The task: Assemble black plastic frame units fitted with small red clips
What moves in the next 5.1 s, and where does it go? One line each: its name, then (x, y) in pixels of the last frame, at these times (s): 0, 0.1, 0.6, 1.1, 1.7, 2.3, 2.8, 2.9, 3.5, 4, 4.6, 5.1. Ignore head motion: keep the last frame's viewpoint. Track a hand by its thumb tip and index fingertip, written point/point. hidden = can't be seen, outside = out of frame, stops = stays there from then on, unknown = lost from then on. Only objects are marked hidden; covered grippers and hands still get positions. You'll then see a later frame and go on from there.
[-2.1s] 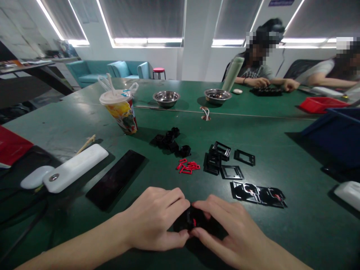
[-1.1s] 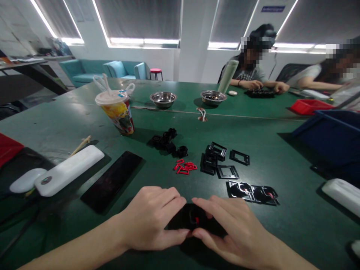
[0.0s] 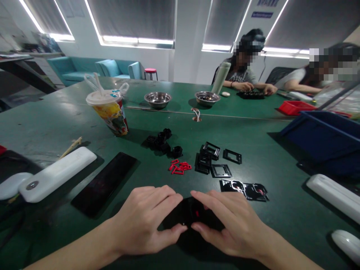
black frame unit with red clip: (194, 212) (194, 212) (194, 216) (195, 224) (195, 224) (200, 211) (215, 185) stops
left hand: (183, 221)/(183, 205) (183, 222)/(183, 206) (181, 223)/(184, 209) (183, 232)/(184, 216) (184, 231)/(183, 216) (185, 227)/(184, 205) (172, 209)/(174, 217) (172, 209)/(173, 217) (170, 211)/(171, 220) stops
right hand: (197, 220)/(194, 196) (197, 219)/(195, 202) (198, 225)/(193, 203) (203, 230)/(194, 212) (202, 230)/(192, 215) (205, 216)/(199, 204) (218, 189)/(214, 180) (219, 186)/(215, 178) (214, 186)/(212, 179) stops

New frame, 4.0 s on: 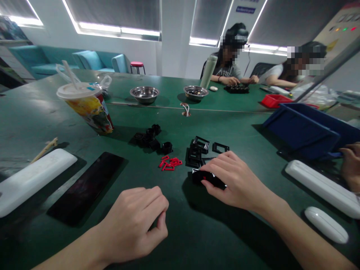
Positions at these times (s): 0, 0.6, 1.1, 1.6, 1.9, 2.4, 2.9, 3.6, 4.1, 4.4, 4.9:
right hand: (204, 179)/(201, 173) (205, 178)/(202, 173) (207, 178)/(202, 172) (207, 179)/(203, 173) (207, 180)/(204, 173) (204, 181)/(204, 173) (213, 163)/(209, 160) (225, 149)/(223, 151) (227, 153)/(225, 155) (227, 154)/(226, 156) (227, 151)/(226, 153)

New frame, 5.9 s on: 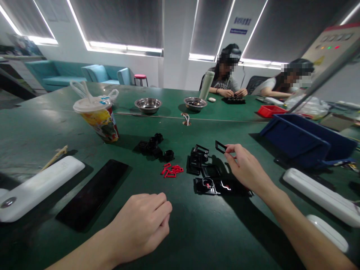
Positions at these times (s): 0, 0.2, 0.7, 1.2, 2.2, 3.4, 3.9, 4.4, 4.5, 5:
black rectangular plastic frame: (223, 148) (221, 147) (208, 154) (191, 175) (174, 208) (178, 213) stops
left hand: (166, 213)/(167, 221) (165, 212)/(166, 220) (163, 213)/(164, 220) (162, 213)/(163, 218) (171, 218)/(169, 209) (171, 228)/(170, 217) (169, 229)/(170, 219) (169, 228)/(169, 218) (169, 228)/(169, 219) (172, 228)/(169, 216)
right hand: (226, 154)/(226, 154) (224, 154)/(224, 153) (215, 164)/(216, 156) (205, 187)/(205, 181) (191, 218)/(190, 212) (187, 223)/(184, 217) (186, 224)/(184, 218) (187, 226)/(184, 218) (186, 227)/(183, 218) (185, 223)/(181, 217)

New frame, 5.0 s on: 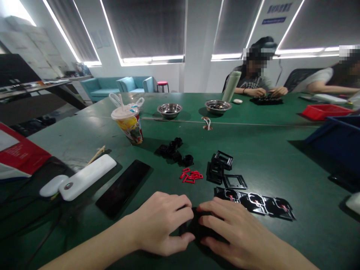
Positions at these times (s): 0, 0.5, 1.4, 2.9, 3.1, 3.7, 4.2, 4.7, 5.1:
black rectangular plastic frame: (195, 223) (193, 223) (194, 224) (194, 224) (195, 224) (194, 224) (194, 224) (193, 222) (197, 232)
round black plastic insert: (187, 160) (187, 160) (187, 160) (189, 159) (187, 161) (182, 166) (178, 181) (178, 190) (182, 197)
left hand: (190, 237)/(187, 223) (184, 192)/(185, 188) (191, 177)/(192, 168) (188, 174)/(191, 167) (183, 169)/(188, 168) (177, 169)/(180, 172) (171, 186)/(177, 189) (172, 193)/(178, 196) (175, 198)/(180, 201)
right hand: (204, 234)/(200, 227) (203, 237)/(200, 228) (206, 239)/(200, 226) (208, 240)/(199, 224) (208, 240)/(199, 224) (208, 239)/(200, 222) (209, 238)/(199, 222) (208, 234)/(199, 220) (215, 245)/(198, 226)

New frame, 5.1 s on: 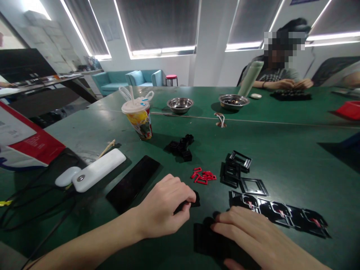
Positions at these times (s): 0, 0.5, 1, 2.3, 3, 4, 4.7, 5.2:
black rectangular plastic frame: (210, 239) (208, 236) (204, 225) (205, 227) (204, 227) (204, 227) stops
round black plastic insert: (194, 200) (195, 205) (191, 202) (194, 211) stops
left hand: (186, 200)/(192, 204) (189, 207)/(197, 207) (194, 210)/(191, 195) (199, 223)/(195, 205) (190, 208)/(193, 205) (188, 205)/(194, 207) (188, 202)/(193, 209) (189, 215)/(198, 203)
right hand: (231, 256)/(212, 233) (223, 242)/(212, 221) (204, 206)/(196, 196) (207, 216)/(198, 205) (210, 217)/(203, 220) (208, 214)/(200, 216) (207, 214)/(200, 216) (208, 217)/(200, 218)

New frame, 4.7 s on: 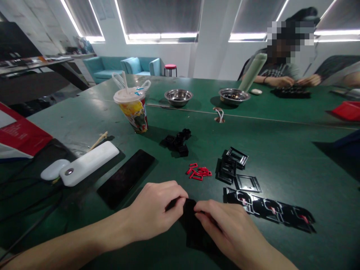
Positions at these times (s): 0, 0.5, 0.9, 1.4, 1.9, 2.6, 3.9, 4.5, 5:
left hand: (183, 198)/(188, 205) (183, 211)/(193, 200) (182, 218)/(195, 206) (183, 215)/(198, 201) (187, 219)/(196, 199) (183, 210)/(189, 203) (181, 213)/(188, 203) (183, 218)/(193, 197) (186, 220)/(194, 211)
right hand: (201, 210)/(194, 212) (202, 214)/(194, 214) (202, 216)/(196, 218) (205, 216)/(196, 217) (201, 220)/(194, 217) (202, 213)/(196, 216) (200, 219)/(194, 216) (200, 233)/(201, 222) (212, 256)/(213, 232)

